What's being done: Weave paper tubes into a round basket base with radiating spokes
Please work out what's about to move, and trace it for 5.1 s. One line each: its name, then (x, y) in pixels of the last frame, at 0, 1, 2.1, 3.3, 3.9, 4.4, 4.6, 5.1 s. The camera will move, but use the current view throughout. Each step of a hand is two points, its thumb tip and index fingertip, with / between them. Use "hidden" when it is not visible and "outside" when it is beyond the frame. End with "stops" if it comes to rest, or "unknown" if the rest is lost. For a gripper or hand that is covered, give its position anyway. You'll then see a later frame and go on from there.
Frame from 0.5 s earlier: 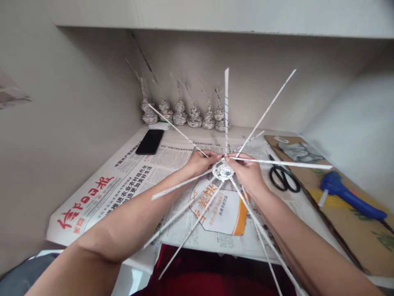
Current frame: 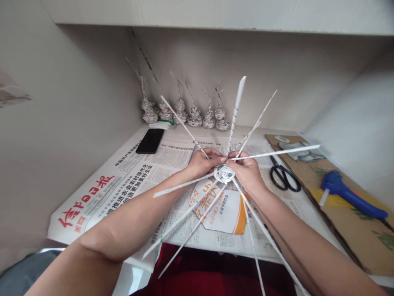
woven paper basket base with spokes: (224, 173) (222, 172) (224, 176) (215, 164) (219, 156) (227, 168) stops
left hand: (228, 159)/(223, 157) (224, 157)/(218, 158) (226, 165)/(220, 162) (217, 155)/(213, 151) (215, 150)/(211, 148) (226, 161)/(223, 157) stops
right hand: (225, 159)/(229, 156) (224, 157)/(227, 162) (222, 158)/(225, 160) (225, 161)/(224, 158) (229, 151)/(224, 156) (225, 156)/(223, 160) stops

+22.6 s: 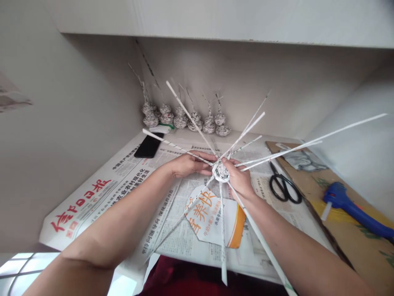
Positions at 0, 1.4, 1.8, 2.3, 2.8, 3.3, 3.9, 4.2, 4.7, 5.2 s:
woven paper basket base with spokes: (222, 171) (217, 172) (217, 171) (218, 177) (223, 178) (223, 180) (224, 179) (224, 176) (223, 178) (225, 176)
left hand: (212, 168)/(217, 160) (218, 161)/(213, 159) (218, 159)/(214, 159) (219, 167)/(216, 166) (226, 166)/(220, 165) (225, 169)/(222, 166) (221, 168)/(222, 167) (223, 166)/(220, 166) (225, 166)/(221, 168) (217, 172)/(220, 166)
right hand: (223, 158)/(222, 162) (221, 159)/(219, 164) (222, 161)/(222, 167) (222, 167)/(222, 167) (227, 163)/(229, 169) (226, 164)/(228, 171) (226, 165)/(225, 171) (228, 163)/(227, 166) stops

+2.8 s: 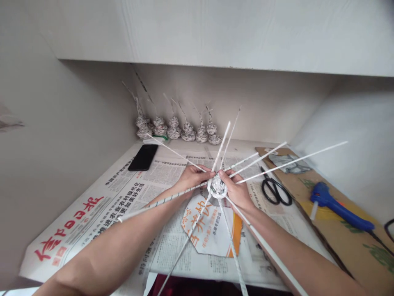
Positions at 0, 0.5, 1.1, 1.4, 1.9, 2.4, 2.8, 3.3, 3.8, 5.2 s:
woven paper basket base with spokes: (218, 186) (217, 188) (219, 187) (218, 184) (218, 186) (219, 184) (215, 190) (216, 191) (215, 192) (213, 178)
left hand: (219, 174)/(213, 173) (219, 177)/(216, 174) (215, 176)/(216, 175) (217, 174)/(215, 175) (218, 174)/(215, 176) (211, 180)/(214, 174) (217, 175)/(211, 174) (218, 175)/(210, 176) (218, 180)/(214, 179) (209, 167)/(206, 166)
right hand: (220, 171)/(223, 177) (219, 172)/(222, 178) (220, 173)/(219, 179) (221, 171)/(220, 174) (220, 172)/(218, 173) (221, 171)/(218, 175) (215, 177)/(214, 179) (215, 176)/(217, 176) (215, 176)/(217, 177) (218, 173)/(215, 174)

